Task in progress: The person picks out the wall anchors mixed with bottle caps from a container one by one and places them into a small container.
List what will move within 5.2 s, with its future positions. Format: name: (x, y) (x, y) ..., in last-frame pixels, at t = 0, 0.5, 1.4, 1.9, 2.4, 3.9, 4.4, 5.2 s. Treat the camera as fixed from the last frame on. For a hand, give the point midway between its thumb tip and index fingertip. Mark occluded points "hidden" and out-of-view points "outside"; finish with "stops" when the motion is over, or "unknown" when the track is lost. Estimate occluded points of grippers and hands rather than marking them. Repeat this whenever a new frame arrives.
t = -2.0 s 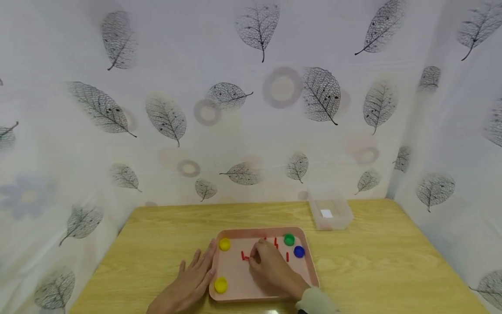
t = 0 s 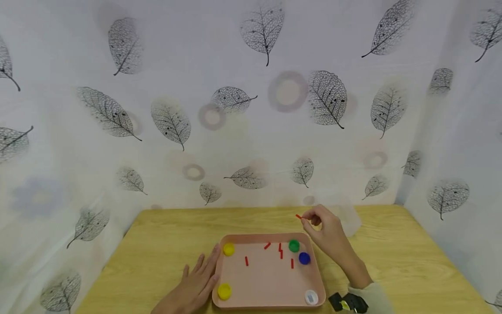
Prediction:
red wall anchor: (299, 216) (314, 212) (336, 211) (336, 209) (328, 221) stops
right hand: (303, 221) (319, 217) (341, 216) (339, 213) (339, 213) (319, 215) (301, 222) (273, 238)

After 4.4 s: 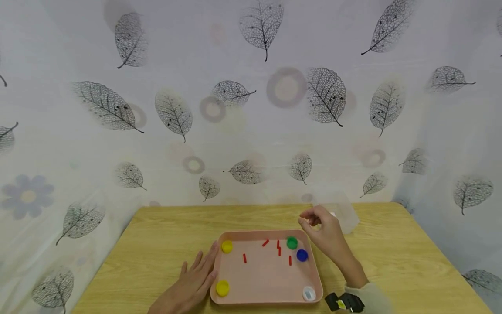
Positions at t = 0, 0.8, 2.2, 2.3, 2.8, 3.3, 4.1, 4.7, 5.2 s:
red wall anchor: (245, 258) (245, 258) (245, 258) (245, 258) (241, 256) (244, 250) (259, 236) (272, 223) (285, 216)
right hand: (300, 220) (272, 237) (241, 257) (242, 256) (240, 258) (243, 252) (258, 239) (271, 227) (286, 220)

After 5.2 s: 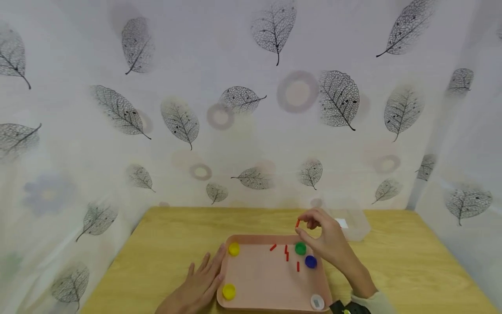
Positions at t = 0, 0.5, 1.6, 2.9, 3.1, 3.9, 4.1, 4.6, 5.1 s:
red wall anchor: (298, 223) (322, 214) (352, 213) hidden hidden hidden hidden hidden hidden
right hand: (298, 226) (323, 217) (354, 216) (351, 218) (352, 216) (331, 229) (319, 238) (301, 255) (298, 262)

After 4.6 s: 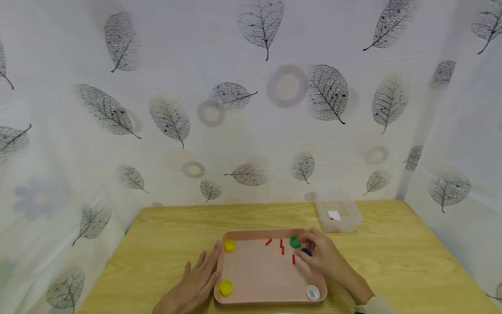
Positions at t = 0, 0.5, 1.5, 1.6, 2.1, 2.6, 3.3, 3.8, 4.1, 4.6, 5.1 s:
red wall anchor: (293, 259) (293, 259) (294, 258) (294, 257) (298, 250) (298, 232) (314, 211) (322, 208) (328, 207) (333, 208) (337, 208)
right hand: (296, 249) (293, 256) (294, 262) (294, 260) (298, 255) (297, 237) (315, 215) (323, 212) (330, 210) (334, 210) (338, 211)

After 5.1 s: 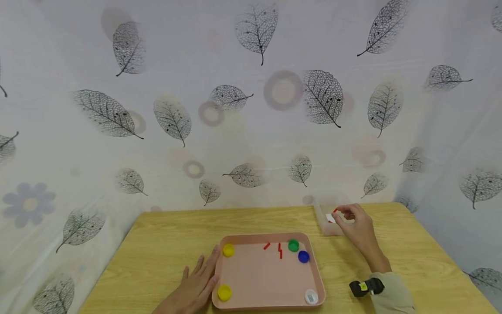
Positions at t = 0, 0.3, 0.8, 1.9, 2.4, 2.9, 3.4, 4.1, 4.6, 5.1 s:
red wall anchor: (335, 211) (336, 211) (336, 213) (326, 220) stops
right hand: (336, 214) (337, 214) (336, 216) (336, 214) (333, 212) (323, 214) (307, 221) (289, 233) (282, 240) (281, 246)

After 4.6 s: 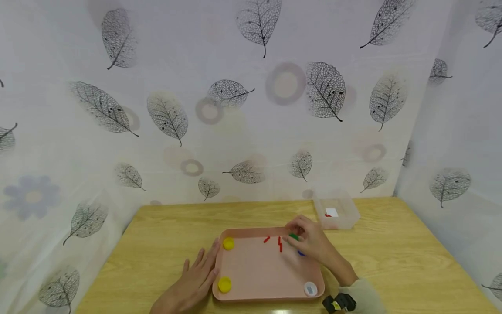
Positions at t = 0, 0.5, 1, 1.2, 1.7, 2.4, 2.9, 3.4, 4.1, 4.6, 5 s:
red wall anchor: (281, 248) (281, 248) (281, 248) (281, 248) (281, 248) (281, 246) (281, 247) (282, 247) (289, 239) (300, 224) (306, 218)
right hand: (284, 235) (282, 241) (282, 244) (281, 246) (281, 248) (280, 249) (281, 249) (282, 250) (289, 242) (300, 229) (306, 221)

